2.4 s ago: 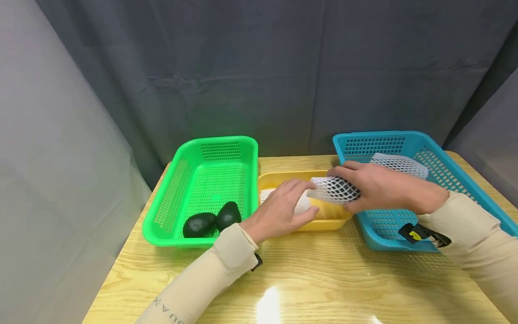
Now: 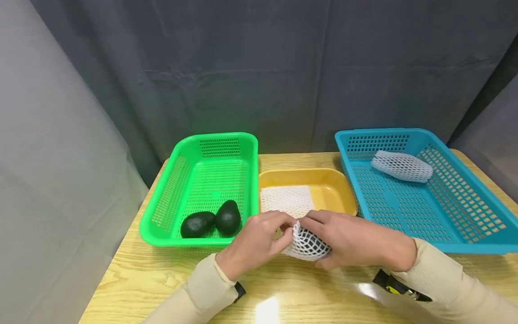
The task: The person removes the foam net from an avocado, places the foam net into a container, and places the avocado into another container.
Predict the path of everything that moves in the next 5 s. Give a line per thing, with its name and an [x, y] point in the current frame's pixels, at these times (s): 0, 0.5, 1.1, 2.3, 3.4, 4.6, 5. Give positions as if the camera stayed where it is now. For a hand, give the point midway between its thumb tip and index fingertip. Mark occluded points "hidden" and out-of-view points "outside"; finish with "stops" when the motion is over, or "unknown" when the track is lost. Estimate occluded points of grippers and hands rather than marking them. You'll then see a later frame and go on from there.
dark green avocado: [311, 242] [313, 253] [309, 254] [308, 255] [307, 255] stops
white foam net sleeve: [307, 242] [309, 253] stops
left hand: [300, 225] [305, 237] [302, 241] [301, 246] [304, 246] stops
right hand: [313, 241] [315, 254] [313, 256] [311, 254] [309, 252] stops

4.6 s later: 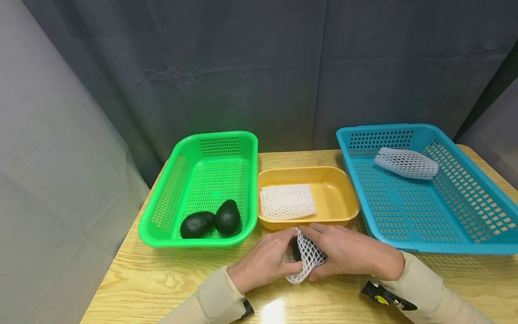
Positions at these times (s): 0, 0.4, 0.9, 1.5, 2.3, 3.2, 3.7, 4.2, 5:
dark green avocado: [307, 252] [307, 252] [306, 250] [304, 250] [300, 247] [300, 250] [300, 250] [296, 248] [293, 247]
left hand: [310, 247] [309, 247] [306, 247] [308, 246] [302, 244] [305, 246] [305, 248] [302, 245] [300, 245]

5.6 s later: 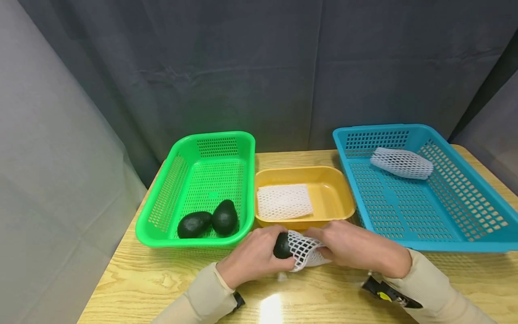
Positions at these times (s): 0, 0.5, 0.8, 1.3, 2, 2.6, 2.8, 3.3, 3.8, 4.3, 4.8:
white foam net sleeve: [307, 250] [308, 247] [309, 247] [311, 245] [313, 243] [315, 242] [316, 242] [320, 238] [322, 233] [322, 228] [316, 219]
right hand: [317, 245] [321, 240] [322, 239] [326, 236] [326, 232] [329, 230] [330, 229] [334, 225] [335, 218] [335, 215] [335, 213]

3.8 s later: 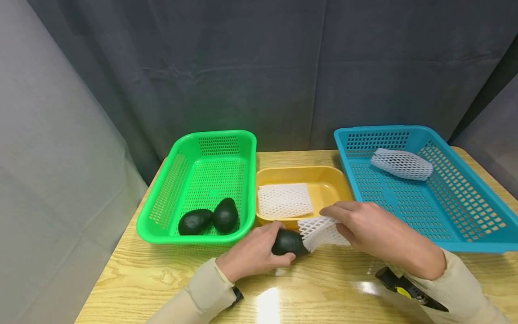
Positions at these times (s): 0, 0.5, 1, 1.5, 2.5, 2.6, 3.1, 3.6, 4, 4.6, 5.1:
white foam net sleeve: [322, 232] [322, 227] [316, 218] [314, 214] [310, 209] [308, 208] [302, 201] [294, 191] [293, 181] [285, 170] [281, 168]
right hand: [335, 218] [336, 214] [335, 213] [334, 211] [328, 206] [326, 203] [320, 200] [313, 190] [312, 179] [303, 167] [296, 166]

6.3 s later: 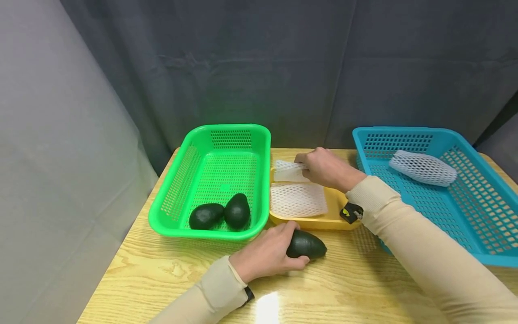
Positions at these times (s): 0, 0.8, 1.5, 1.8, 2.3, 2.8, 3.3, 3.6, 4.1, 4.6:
white foam net sleeve: [291, 171] [290, 180] [293, 188] [303, 193] stops
right hand: [306, 169] [303, 181] [296, 190] [300, 186] [302, 180] [309, 177] [316, 176] [317, 180] [322, 191] [323, 203]

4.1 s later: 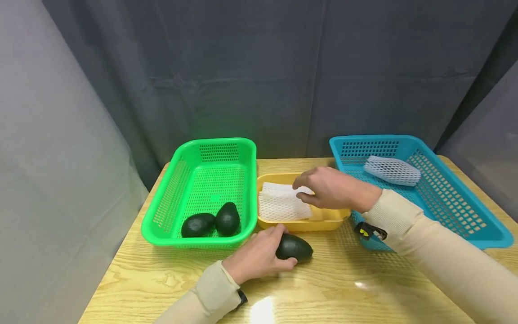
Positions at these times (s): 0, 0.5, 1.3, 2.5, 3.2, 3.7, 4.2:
dark green avocado: [292, 248] [292, 246] [294, 244] [297, 236] [282, 222] [269, 211] [250, 204]
left hand: [296, 248] [297, 246] [300, 243] [301, 234] [285, 221] [273, 209] [255, 204]
right hand: [303, 193] [305, 204] [301, 218] [302, 222] [293, 210] [282, 199] [270, 193]

